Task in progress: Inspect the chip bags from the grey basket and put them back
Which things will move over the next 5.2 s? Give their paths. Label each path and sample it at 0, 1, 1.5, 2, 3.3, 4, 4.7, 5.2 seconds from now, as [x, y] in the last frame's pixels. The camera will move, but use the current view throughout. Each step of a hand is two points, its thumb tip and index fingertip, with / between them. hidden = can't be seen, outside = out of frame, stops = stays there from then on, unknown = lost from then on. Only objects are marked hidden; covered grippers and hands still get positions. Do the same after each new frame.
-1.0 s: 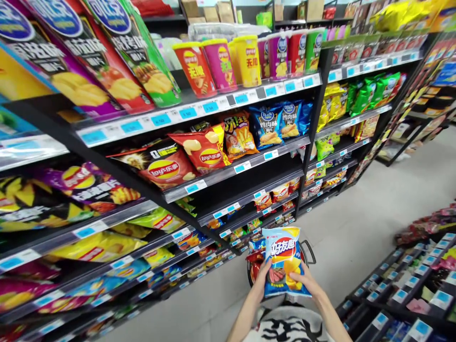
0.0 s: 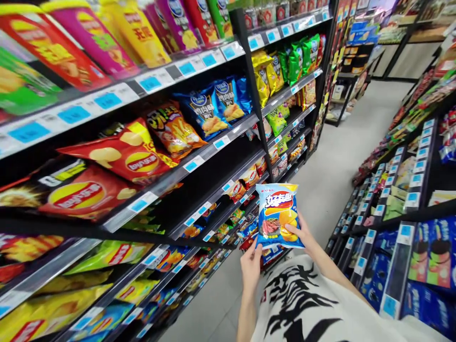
blue Orion chip bag: [279, 216] [283, 210] [283, 207] [282, 208] stops
left hand: [261, 244]/[259, 238] [265, 236]/[261, 232] [266, 235]/[262, 236] [279, 237]/[278, 246] [279, 241]/[278, 252] [283, 241]/[282, 254] [280, 241]/[281, 251] [264, 237]/[269, 246]
right hand: [286, 225]/[288, 208] [289, 218]/[293, 202] [287, 219]/[294, 200] [289, 219]/[295, 200] [297, 212]/[293, 202] stops

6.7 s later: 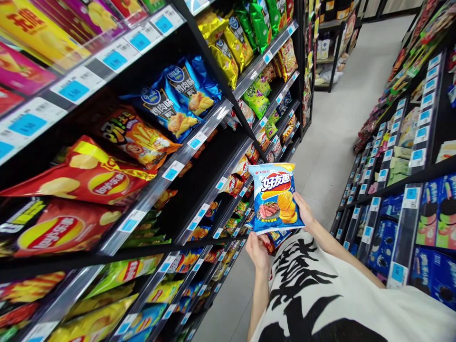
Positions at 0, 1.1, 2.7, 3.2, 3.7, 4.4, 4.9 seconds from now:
left hand: [252, 232]/[263, 240] [253, 232]/[264, 242] [255, 230]/[266, 241] [257, 229]/[267, 240] [257, 228]/[269, 239] [278, 225]/[278, 234] [280, 226]/[278, 235]

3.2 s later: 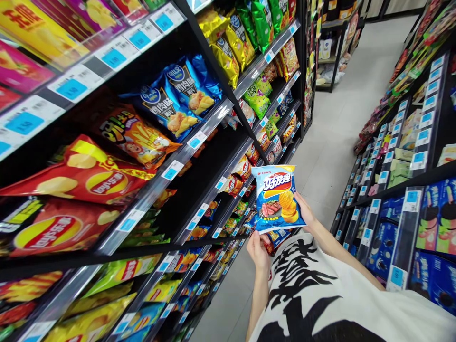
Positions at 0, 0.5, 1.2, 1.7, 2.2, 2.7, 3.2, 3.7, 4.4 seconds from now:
blue Orion chip bag: [277, 198] [277, 197] [276, 197] [276, 197] [276, 198] [274, 199] [254, 214] [240, 229] [237, 249]
left hand: [256, 231]/[266, 242] [256, 230]/[268, 241] [277, 227]/[277, 235] [280, 228]/[277, 237] [282, 229]/[275, 241] [276, 230]/[275, 240] [236, 249]/[234, 252] [251, 260]/[213, 245] [247, 284]/[218, 259]
right hand: [293, 193]/[289, 188] [293, 192]/[288, 189] [292, 192]/[288, 190] [291, 192]/[287, 190] [292, 193]/[288, 190] [289, 193]/[288, 190] [271, 205]/[270, 200] [252, 222]/[254, 216] [244, 245]/[247, 239]

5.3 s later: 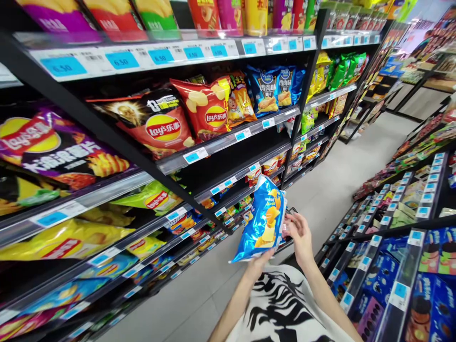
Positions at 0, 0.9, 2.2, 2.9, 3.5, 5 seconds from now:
blue Orion chip bag: [264, 220] [286, 236] [294, 224] [297, 224] [293, 223] [291, 223]
right hand: [291, 225]/[292, 216] [295, 238]/[295, 224] [294, 247]/[300, 224] [301, 243]/[304, 224] [298, 239]/[300, 225] [295, 239]/[298, 226]

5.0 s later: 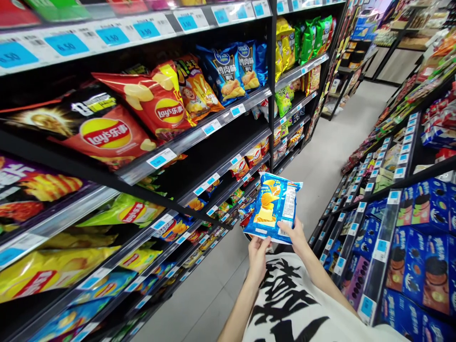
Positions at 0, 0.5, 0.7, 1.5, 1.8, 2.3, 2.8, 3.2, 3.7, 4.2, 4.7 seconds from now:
left hand: [270, 236]/[268, 236] [272, 242]/[273, 246] [270, 242]/[271, 250] [266, 240]/[266, 255] [266, 241]/[266, 254] [267, 240]/[268, 246] [263, 240]/[265, 241] [257, 238]/[258, 240] [244, 238]/[244, 241] [241, 238]/[244, 245] [240, 238]/[239, 241]

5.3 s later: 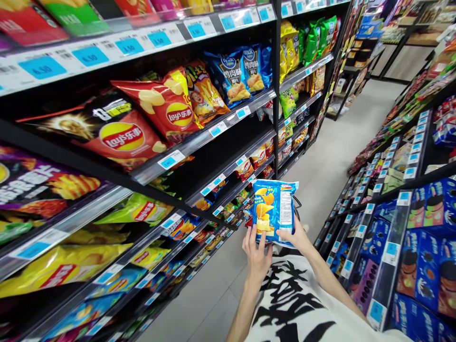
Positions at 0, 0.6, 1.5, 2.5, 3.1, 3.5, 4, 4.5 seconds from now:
blue Orion chip bag: [274, 212] [255, 217] [279, 224] [286, 225] [284, 225] [278, 217] [300, 202] [282, 215]
left hand: [268, 241]/[266, 231] [265, 240]/[253, 224] [268, 242]/[269, 228] [283, 257]/[278, 236] [282, 255]/[275, 235] [276, 250]/[269, 230] [266, 227]/[253, 210] [273, 222]/[273, 202]
right hand: [277, 231]/[281, 208] [278, 236]/[272, 217] [297, 211]/[296, 206] [301, 207]/[300, 208] [301, 207]/[297, 208] [289, 229]/[285, 215] [294, 224]/[297, 214] [289, 224]/[290, 211]

